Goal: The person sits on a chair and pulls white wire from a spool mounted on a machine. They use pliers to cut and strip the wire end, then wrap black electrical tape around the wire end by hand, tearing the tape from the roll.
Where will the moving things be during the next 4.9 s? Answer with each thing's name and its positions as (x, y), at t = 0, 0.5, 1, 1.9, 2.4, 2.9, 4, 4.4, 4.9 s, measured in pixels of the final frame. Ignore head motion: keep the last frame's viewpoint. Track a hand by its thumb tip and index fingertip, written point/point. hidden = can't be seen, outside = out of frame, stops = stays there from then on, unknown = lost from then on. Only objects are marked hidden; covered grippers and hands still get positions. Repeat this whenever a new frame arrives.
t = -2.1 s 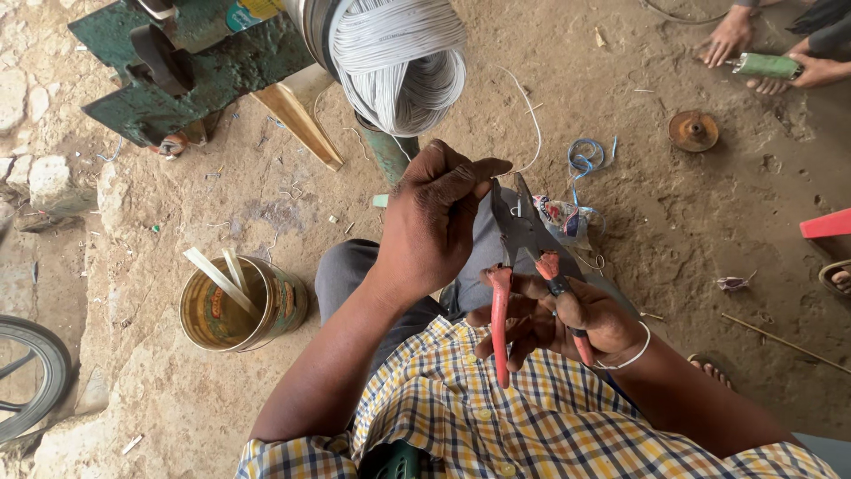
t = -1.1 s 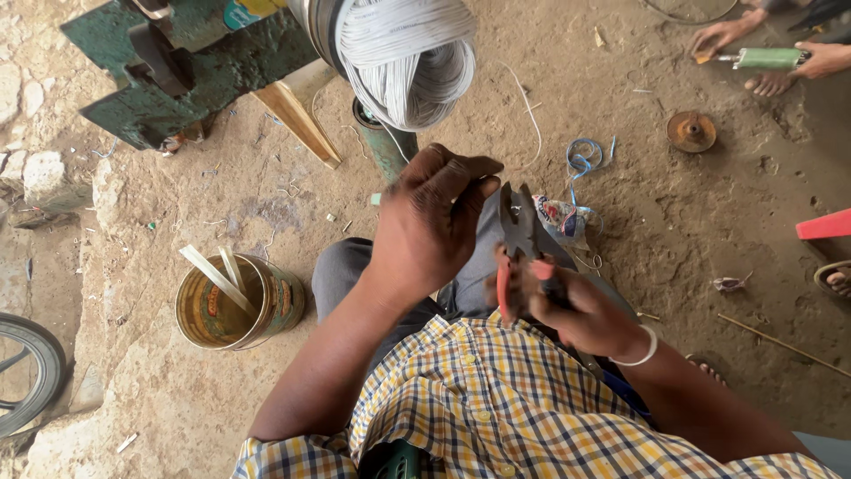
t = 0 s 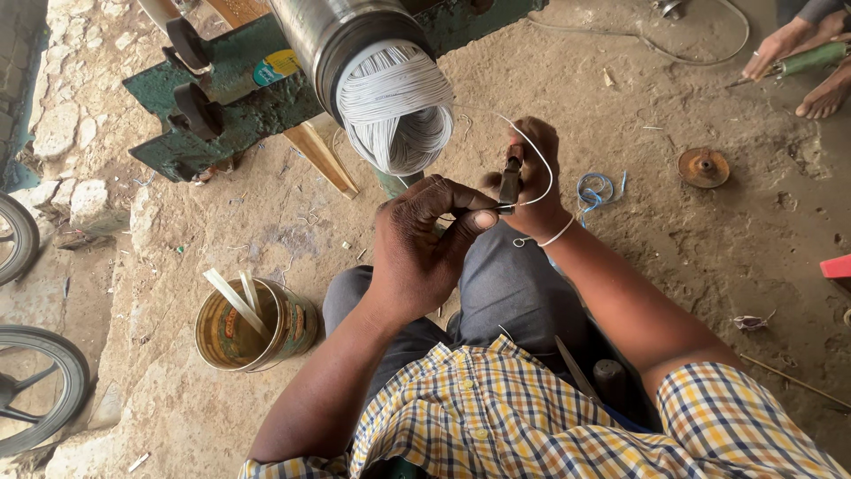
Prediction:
red-handled pliers: (511, 181) (508, 189) (504, 205) (496, 261) (496, 250) (492, 250) (503, 253) (511, 249) (500, 244)
white wire: (509, 205) (505, 210) (505, 205) (484, 204) (485, 195) (476, 194) (458, 199) (471, 220) (482, 215)
left hand: (493, 217)/(485, 206) (494, 222)/(485, 213) (488, 213)/(478, 208) (464, 204)/(467, 198) (465, 204)/(468, 196) (458, 203)/(461, 194) (450, 215)/(451, 200) (462, 233)/(458, 219) (459, 231)/(456, 216)
right hand: (475, 180)/(511, 131) (475, 168)/(507, 128) (487, 199)/(496, 180) (480, 302)/(483, 258) (477, 292)/(482, 249) (486, 297)/(481, 263) (500, 294)/(495, 263) (486, 274)/(491, 252) (469, 273)/(484, 269)

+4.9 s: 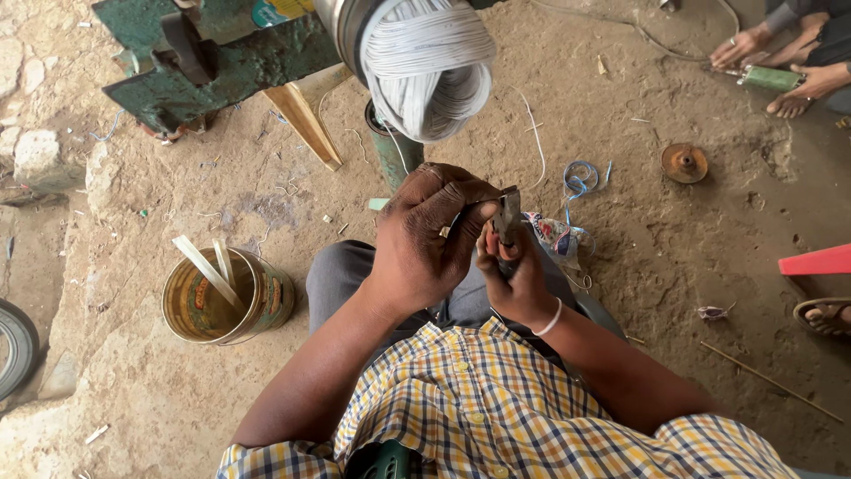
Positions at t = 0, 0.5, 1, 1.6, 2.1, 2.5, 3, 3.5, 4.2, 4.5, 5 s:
red-handled pliers: (508, 226) (519, 297) (514, 328) (496, 308) stops
black electrical tape roll: (277, 9) (277, 9) (277, 9) outside (426, 264) (424, 243) (427, 238) (418, 231) (409, 242) (425, 235) (426, 243)
white wire: (508, 196) (465, 197) stops
clear plastic wrapper: hidden hidden hidden hidden (417, 255) (415, 246) (412, 236) (397, 229) (384, 240) (365, 237) (379, 259)
round yellow and blue label: (277, 8) (277, 8) (277, 8) outside hidden hidden hidden hidden hidden (421, 238) (382, 218)
left hand: (491, 211)/(490, 195) (293, 138)/(238, 134) outside outside (424, 257)/(422, 235) (422, 239)/(418, 221) (412, 234)/(417, 217) (402, 214)/(416, 225) (407, 220)/(415, 226) (396, 220)/(381, 221) (421, 236)/(420, 214)
right hand: (477, 254)/(493, 251) (522, 333)/(519, 284) (559, 368)/(530, 313) (509, 316)/(494, 266) (437, 225)/(410, 245) (426, 230)/(417, 231) (429, 223)/(421, 223) (418, 240)/(426, 233) (421, 249)/(419, 247) (425, 227)/(422, 237) (431, 224)/(422, 233)

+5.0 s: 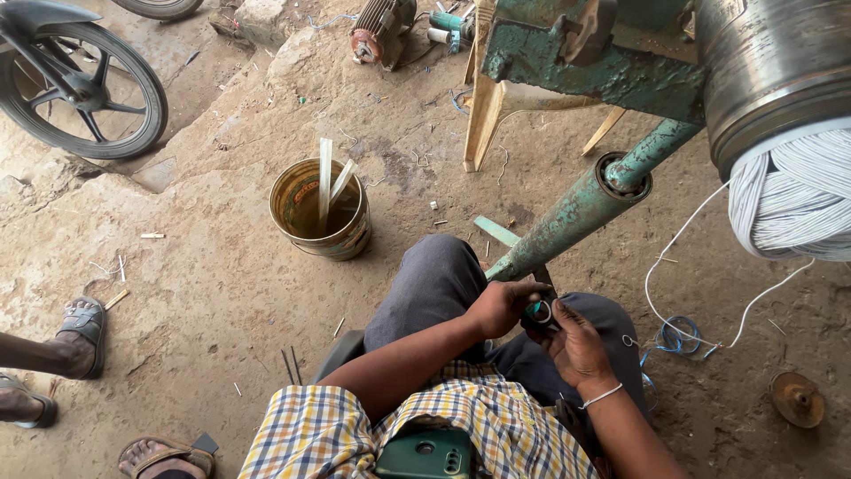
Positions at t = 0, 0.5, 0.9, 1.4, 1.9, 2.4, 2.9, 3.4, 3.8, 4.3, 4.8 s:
black electrical tape roll: (539, 314) (532, 307) (536, 306) (535, 307) (540, 307) (550, 315) (598, 319) (606, 315) (614, 321) (624, 330) (631, 334)
clear plastic wrapper: (497, 303) (500, 339) (500, 339) (500, 339) (500, 339) (500, 339) (500, 339) (500, 339) hidden hidden hidden
round yellow and blue label: (516, 263) (494, 221) hidden hidden hidden hidden hidden hidden hidden hidden hidden
left hand: (538, 304)/(549, 283) (545, 293)/(555, 287) (542, 288)/(549, 294) (538, 283)/(549, 288) (542, 289)/(552, 284) (556, 291)/(563, 286) (584, 340)/(607, 289) (582, 327)/(596, 286) (588, 336)/(590, 320) (596, 338)/(596, 323) (599, 340)/(603, 329)
right hand: (557, 302)/(539, 301) (536, 314)/(525, 304) (536, 312)/(528, 313) (534, 316)/(526, 308) (540, 320)/(530, 308) (555, 322)/(544, 315) (592, 344)/(586, 321) (596, 339)/(597, 314) (595, 347)/(601, 324) (595, 356)/(608, 340) (602, 359)/(616, 342)

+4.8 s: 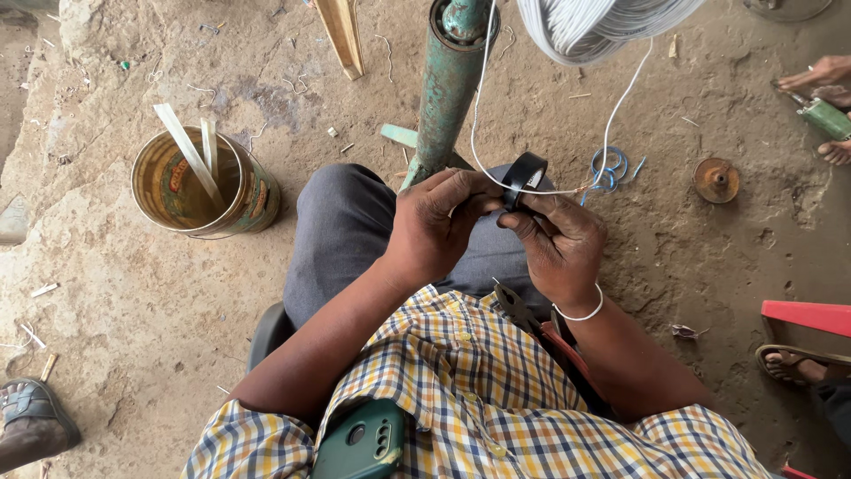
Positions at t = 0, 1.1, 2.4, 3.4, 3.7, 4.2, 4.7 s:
black electrical tape roll: (524, 180) (523, 181) (526, 180) (501, 222) (498, 201) (506, 210) (683, 161)
left hand: (495, 200)/(494, 187) (482, 197)/(493, 188) (490, 205)/(468, 167) (482, 209)/(488, 182) (500, 226)/(473, 164) (485, 207)/(483, 186) (520, 242)/(557, 209)
right hand: (508, 219)/(517, 195) (504, 219)/(512, 193) (508, 212)/(515, 191) (538, 205)/(506, 192) (515, 235)/(500, 173) (487, 244)/(504, 174) (765, 150)/(633, 148)

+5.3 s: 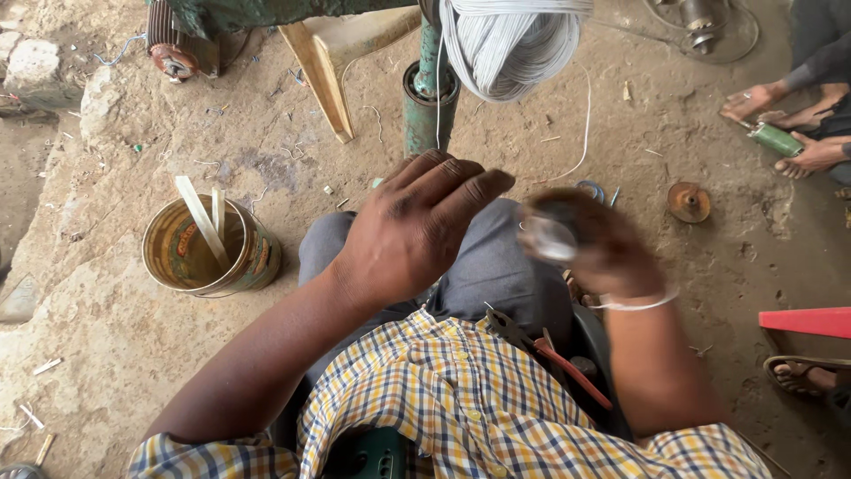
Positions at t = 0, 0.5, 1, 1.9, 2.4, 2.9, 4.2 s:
black electrical tape roll: (555, 232) (507, 190) (505, 198) (510, 211) (516, 211) (542, 228) (528, 155)
white wire: (543, 181) (513, 188) (514, 185) (521, 188) (526, 189) (522, 194) (529, 191)
left hand: (476, 202)/(504, 170) (483, 198)/(509, 144) (477, 201)/(509, 172) (506, 187)/(506, 172) (512, 191)/(504, 182) (500, 200)/(493, 184) (512, 197)/(509, 187)
right hand: (591, 245)/(544, 192) (508, 224)/(511, 144) (507, 233)/(510, 155) (508, 241)/(505, 179) (513, 246)/(515, 177) (553, 243)/(539, 166) (543, 199)/(553, 134)

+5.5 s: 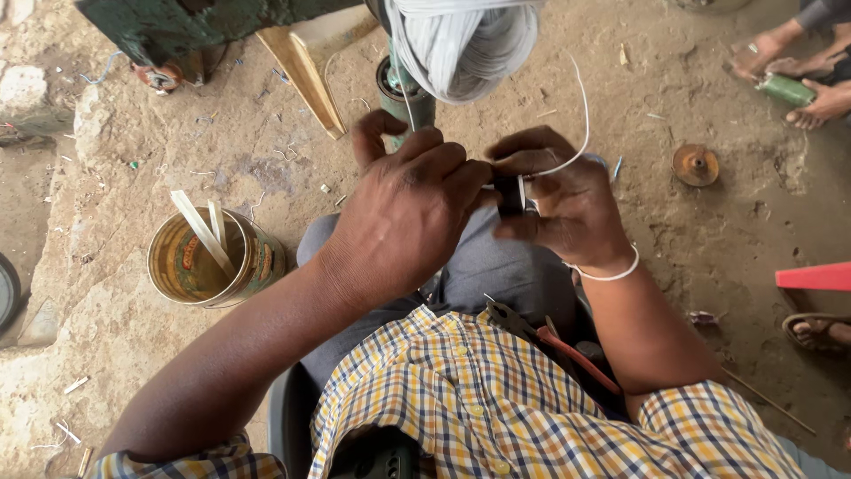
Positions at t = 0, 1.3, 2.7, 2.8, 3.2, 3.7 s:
black electrical tape roll: (509, 194) (525, 202) (518, 178) (523, 209) (528, 210) (510, 194)
left hand: (491, 189)/(479, 187) (491, 192)/(492, 202) (489, 210)/(490, 202) (486, 205)/(486, 195) (485, 196)/(487, 190) (476, 193)/(483, 176)
right hand: (511, 242)/(501, 181) (536, 235)/(511, 163) (548, 176)/(530, 127) (552, 225)/(503, 159) (530, 248)/(512, 168) (507, 235)/(499, 171)

